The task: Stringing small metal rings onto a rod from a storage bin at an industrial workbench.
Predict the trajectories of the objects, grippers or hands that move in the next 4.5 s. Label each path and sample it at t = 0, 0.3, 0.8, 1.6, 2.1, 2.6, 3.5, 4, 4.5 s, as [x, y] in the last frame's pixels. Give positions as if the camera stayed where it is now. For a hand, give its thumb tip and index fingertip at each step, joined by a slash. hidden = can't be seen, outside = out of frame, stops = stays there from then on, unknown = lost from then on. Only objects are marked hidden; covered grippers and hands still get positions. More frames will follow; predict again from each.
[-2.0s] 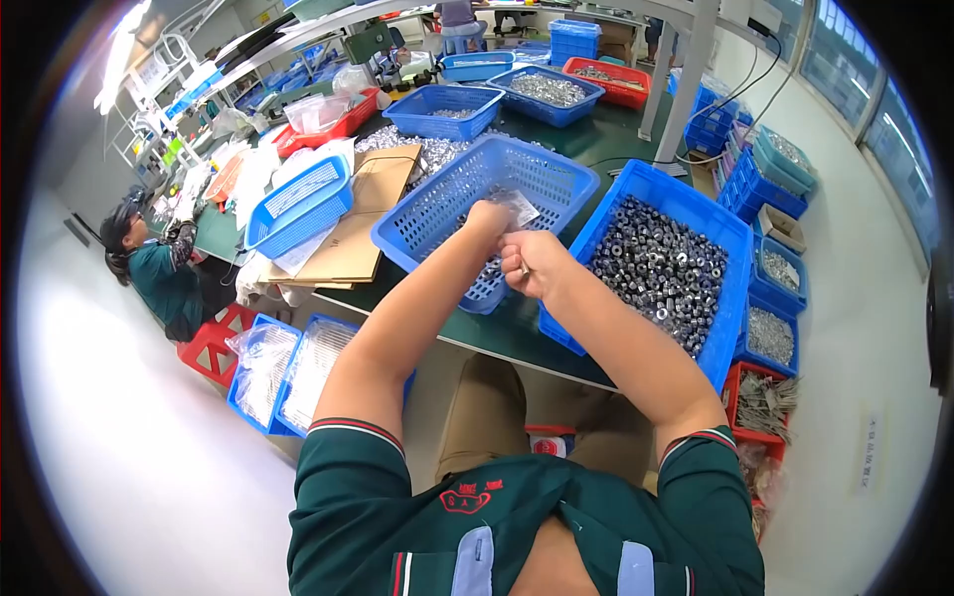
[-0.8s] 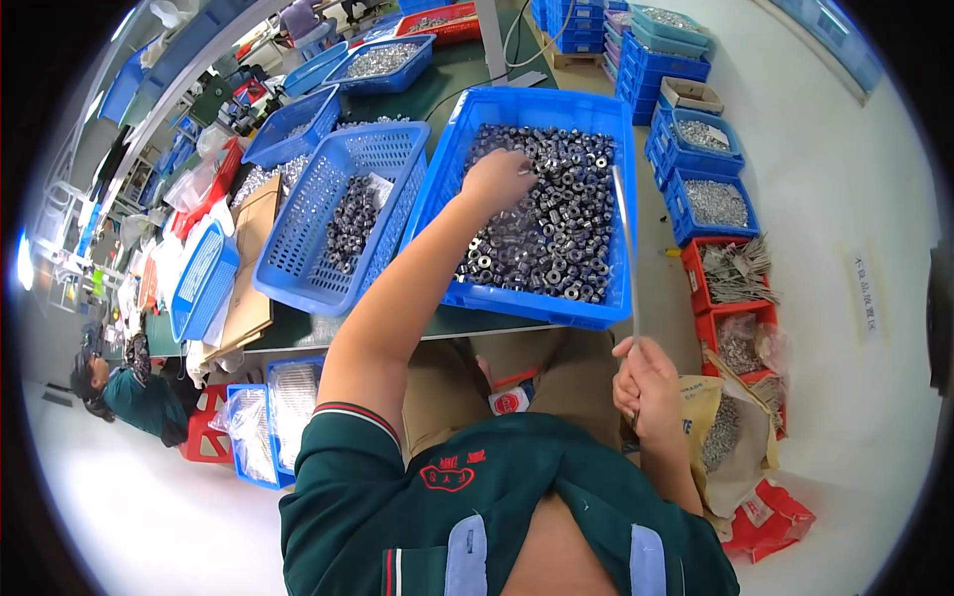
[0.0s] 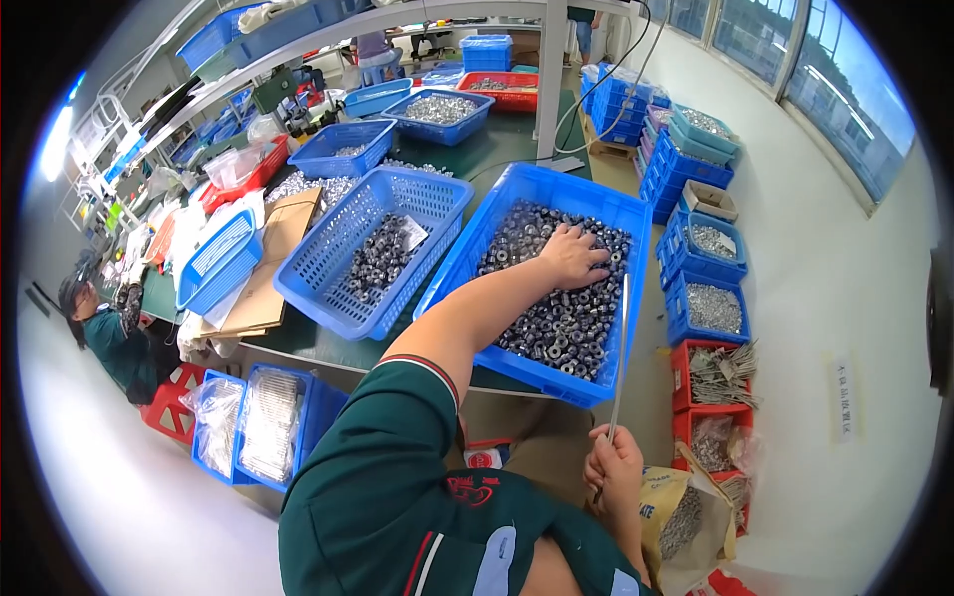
thin metal rod: [619, 380] [625, 386] [609, 381] [557, 348] [562, 348] [574, 344] [568, 330] [565, 347] [558, 357]
handful of small metal rings: hidden hidden [569, 259] [516, 246] [522, 254] [528, 252] [532, 267] [520, 251] [526, 257]
left hand: [604, 275]/[602, 257] [603, 275]/[598, 263] [573, 270]/[573, 258] [523, 218]/[531, 228] [531, 222]/[538, 233] [537, 221]/[541, 229] [552, 233]/[561, 240] [522, 218]/[542, 229] [524, 211]/[544, 232]
right hand: [601, 436]/[595, 435] [605, 438]/[601, 437] [590, 436]/[587, 436] [563, 403]/[551, 409] [568, 398]/[556, 405] [577, 392]/[565, 399] [569, 373]/[555, 381] [570, 405]/[557, 411] [570, 407]/[556, 416]

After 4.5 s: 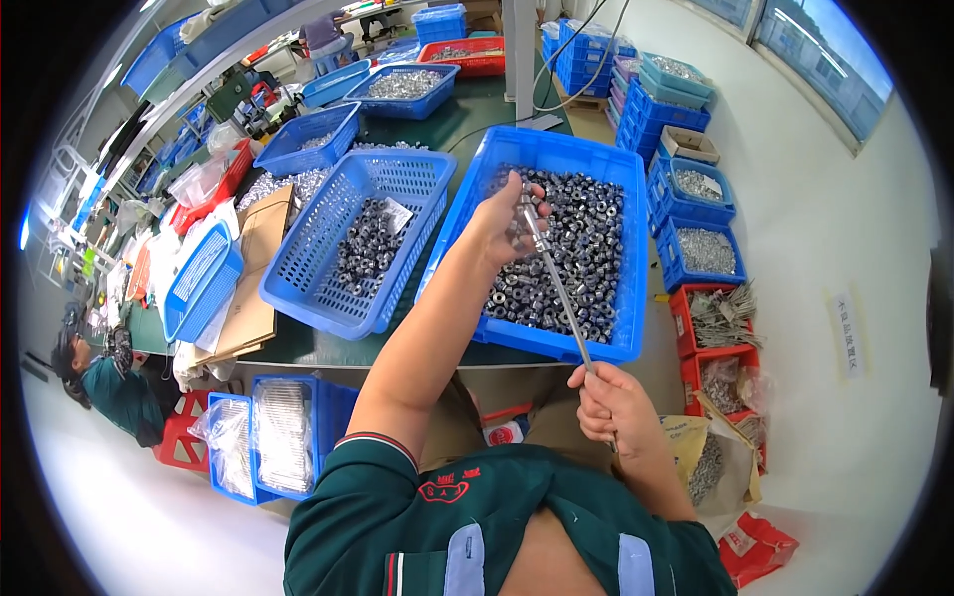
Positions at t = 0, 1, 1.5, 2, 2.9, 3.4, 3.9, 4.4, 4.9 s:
thin metal rod: [574, 323] [574, 315] [593, 298] [584, 306] [575, 303] [567, 297] [567, 284] [572, 311] [578, 309]
left hand: [513, 175]/[537, 194] [520, 172]/[539, 199] [544, 188]/[550, 219] [533, 177]/[543, 209] [508, 163]/[538, 204] [499, 155]/[531, 194] [503, 164]/[547, 202] [516, 177]/[534, 184] [524, 176]/[532, 183]
right hand: [593, 373]/[580, 385] [592, 361]/[579, 373] [624, 357]/[614, 362] [605, 357]/[595, 370] [598, 349]/[588, 365] [585, 339]/[571, 356] [588, 324]/[571, 335] [594, 356]/[579, 371] [601, 353]/[586, 365]

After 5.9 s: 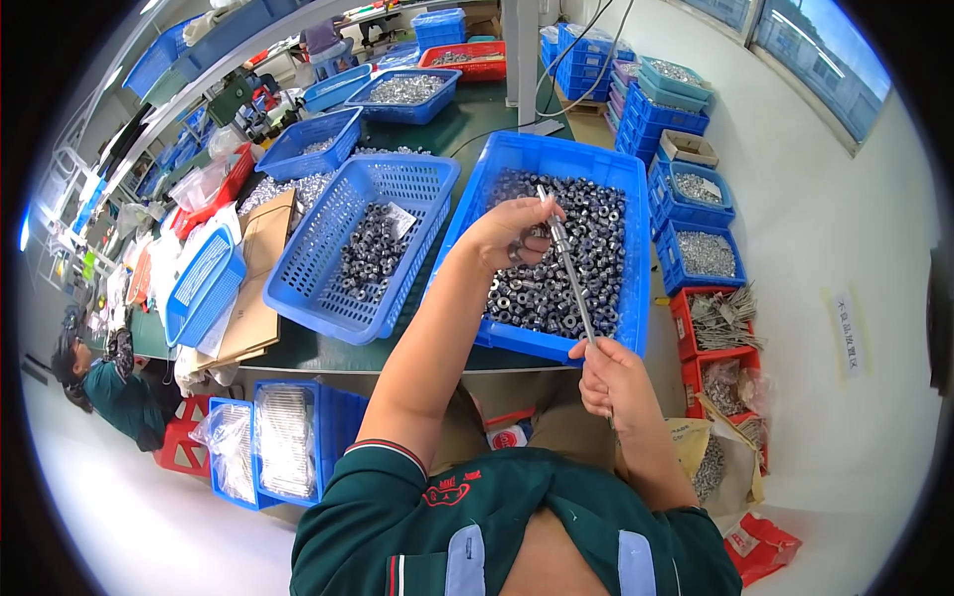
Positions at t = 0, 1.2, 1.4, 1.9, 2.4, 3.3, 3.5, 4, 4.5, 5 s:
thin metal rod: [581, 301] [579, 312] [586, 314] [575, 314] [580, 299] [574, 319] stops
handful of small metal rings: [523, 243] [514, 225] [515, 230] [507, 231] [522, 246] [506, 224] [512, 226] [520, 228] stops
left hand: [548, 196]/[557, 215] [529, 186]/[532, 196] [533, 188]/[539, 197] [523, 186]/[532, 197] [555, 205]/[546, 215] [519, 191]/[525, 194] [529, 191]/[535, 190] [543, 192]/[548, 188] [537, 189]/[545, 185] [529, 182]/[552, 192]
right hand: [594, 346]/[579, 358] [595, 360]/[581, 374] [601, 362]/[588, 376] [592, 361]/[578, 377] [590, 348]/[578, 364] [593, 367]/[581, 382] [595, 368]/[584, 383] [606, 366]/[594, 382] [594, 365]/[581, 380] [598, 362]/[585, 378]

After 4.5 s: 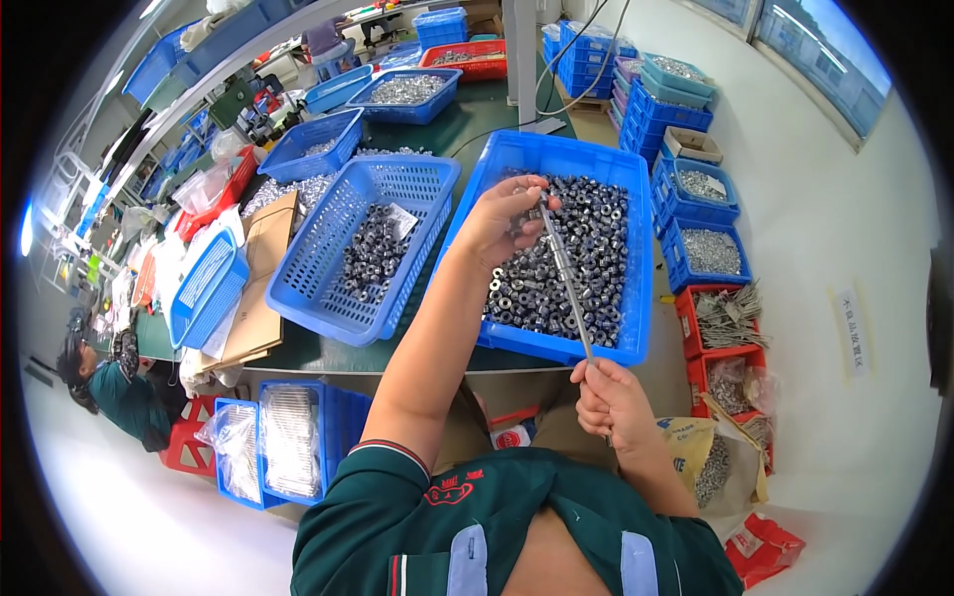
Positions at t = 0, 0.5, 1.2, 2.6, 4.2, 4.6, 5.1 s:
thin metal rod: [578, 317] [581, 317] [591, 333] [590, 323] [585, 301] [585, 320] [588, 320]
left hand: [535, 188]/[543, 183] [527, 180]/[550, 190] [547, 211]/[550, 214] [529, 186]/[555, 198] [537, 188]/[553, 201] [525, 188]/[540, 199] [538, 193]/[547, 208]
right hand: [594, 365]/[581, 380] [598, 362]/[585, 378] [611, 374]/[599, 391] [613, 368]/[599, 385] [602, 352]/[589, 368] [604, 368]/[594, 384] [608, 369]/[597, 387]

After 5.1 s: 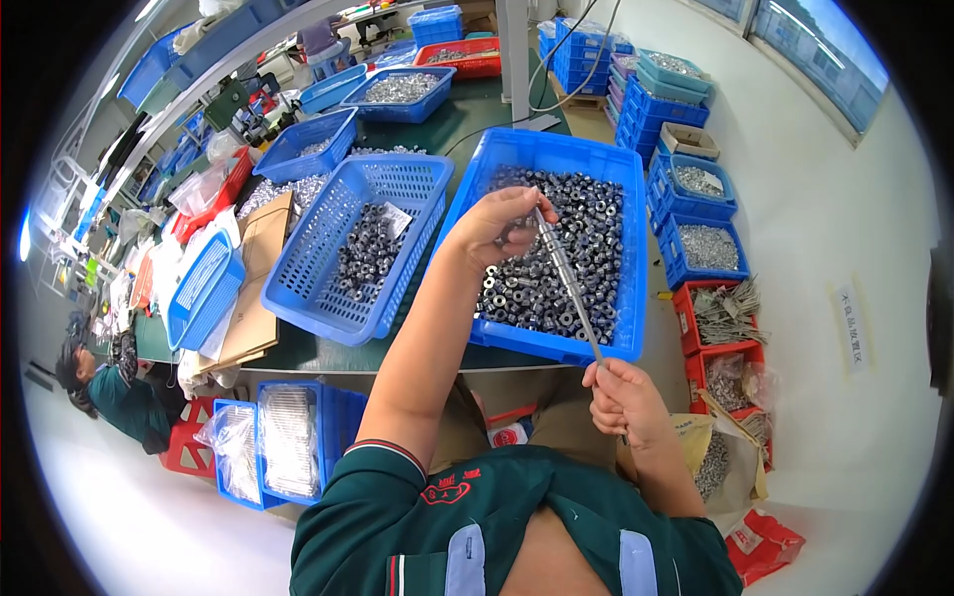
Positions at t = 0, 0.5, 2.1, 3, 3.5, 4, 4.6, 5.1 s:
thin metal rod: [583, 317] [577, 319] [579, 316] [578, 298] [575, 317] [577, 316] [580, 312] [586, 297]
right hand: [603, 367]/[593, 385] [600, 367]/[587, 387] [600, 366]/[590, 384] [593, 348]/[582, 366] [593, 369]/[585, 386] [594, 371]/[586, 388] [601, 358]/[590, 377] [600, 344]/[589, 363]

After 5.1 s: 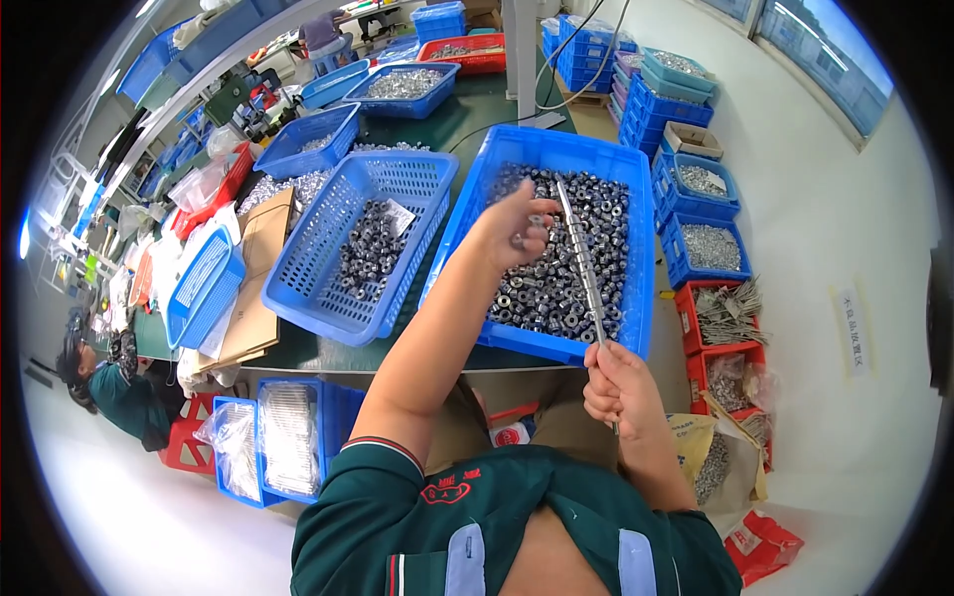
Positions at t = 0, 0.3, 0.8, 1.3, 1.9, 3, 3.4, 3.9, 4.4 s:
thin metal rod: [593, 299] [590, 311] [581, 318] [586, 324] [592, 321] [577, 320] [576, 321] [581, 316] [578, 310]
handful of small metal rings: [523, 235] [523, 213] [535, 216] [541, 230] [533, 209] [537, 223] [538, 217] [550, 209] [545, 204]
left hand: [527, 187]/[546, 208] [526, 192]/[534, 193] [539, 189]/[554, 187] [562, 214]/[573, 208] [532, 190]/[540, 191] [533, 191]/[556, 202] [539, 188]/[557, 194] [546, 187]/[563, 191] [536, 179]/[560, 195]
right hand: [607, 347]/[595, 366] [604, 360]/[595, 379] [597, 370]/[588, 386] [599, 374]/[590, 391] [604, 373]/[595, 387] [592, 372]/[583, 387] [592, 373]/[582, 388] [594, 367]/[583, 385] [590, 364]/[580, 381]

